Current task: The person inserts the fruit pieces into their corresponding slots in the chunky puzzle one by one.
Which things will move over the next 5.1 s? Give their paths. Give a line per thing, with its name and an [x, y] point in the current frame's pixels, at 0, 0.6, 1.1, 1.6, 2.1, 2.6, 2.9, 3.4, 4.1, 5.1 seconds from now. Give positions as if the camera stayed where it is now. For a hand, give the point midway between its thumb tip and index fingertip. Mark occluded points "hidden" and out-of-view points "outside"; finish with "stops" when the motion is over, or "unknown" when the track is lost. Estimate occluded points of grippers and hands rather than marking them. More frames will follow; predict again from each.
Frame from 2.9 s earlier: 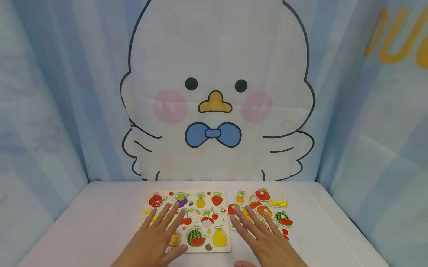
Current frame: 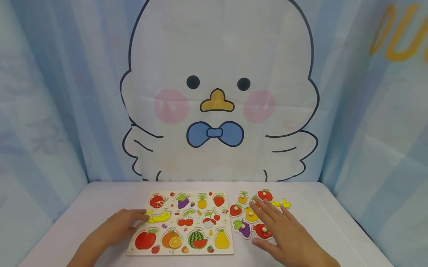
red pomegranate puzzle piece: [262, 231] [262, 231] [262, 231] [263, 231] [262, 232] [263, 229] [257, 221] [233, 211] [197, 204] [158, 201]
right hand: [251, 221] [264, 221] [264, 229] [263, 231] [263, 229] [264, 226] [257, 219] [234, 209] [200, 202] [161, 199]

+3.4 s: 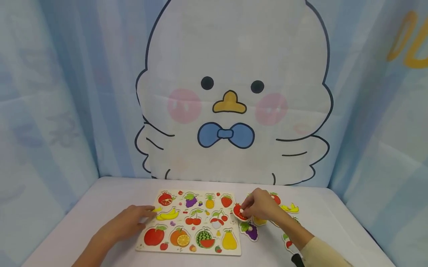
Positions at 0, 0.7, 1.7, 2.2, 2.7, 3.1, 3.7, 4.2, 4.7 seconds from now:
red pomegranate puzzle piece: [241, 212] [205, 204] [167, 198] stops
right hand: [242, 210] [208, 202] [170, 197] [166, 196] [167, 195] [166, 196] [168, 197] [172, 195] [194, 192]

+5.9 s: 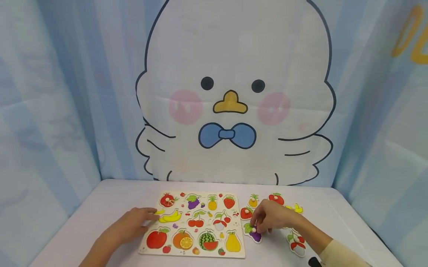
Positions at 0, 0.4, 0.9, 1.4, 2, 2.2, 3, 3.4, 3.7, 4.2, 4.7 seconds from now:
purple grape puzzle piece: [253, 233] [253, 233] [253, 233] [251, 228] [235, 215] [229, 213] [212, 207] [207, 204] [201, 203] [195, 203] [194, 203]
right hand: [254, 226] [254, 228] [254, 228] [252, 223] [237, 211] [230, 209] [214, 202] [208, 200] [204, 200] [198, 201] [196, 200]

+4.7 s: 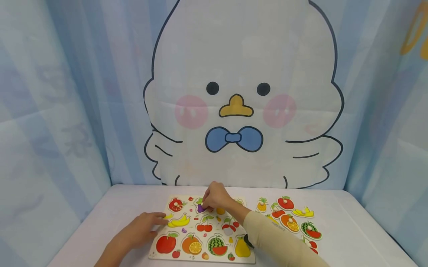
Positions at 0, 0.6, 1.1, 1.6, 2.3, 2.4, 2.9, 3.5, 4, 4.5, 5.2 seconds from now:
right hand: [204, 203] [202, 204] [202, 206] [202, 204] [224, 206] [230, 208] [250, 203] [262, 202] [262, 203] [262, 202] [254, 201]

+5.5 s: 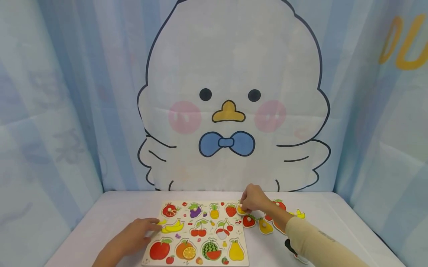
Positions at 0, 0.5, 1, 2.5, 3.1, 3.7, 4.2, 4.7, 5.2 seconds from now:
yellow pineapple puzzle piece: [242, 209] [234, 210] [225, 213] [215, 213] stops
right hand: [242, 206] [234, 207] [225, 209] [214, 209] [214, 211] [222, 210] [246, 215] [249, 218] [249, 217]

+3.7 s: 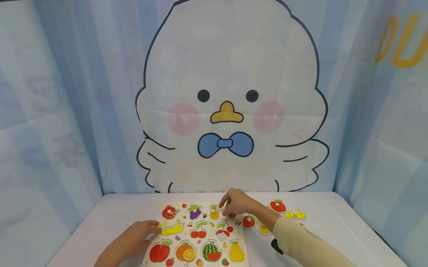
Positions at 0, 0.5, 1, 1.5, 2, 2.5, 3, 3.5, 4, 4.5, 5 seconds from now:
red strawberry puzzle piece: [249, 222] [249, 222] [249, 222] [249, 223] [249, 219] [247, 215] [239, 213] [232, 212] stops
right hand: [222, 211] [245, 216] [249, 219] [249, 218] [249, 216] [247, 211] [240, 210] [233, 209] stops

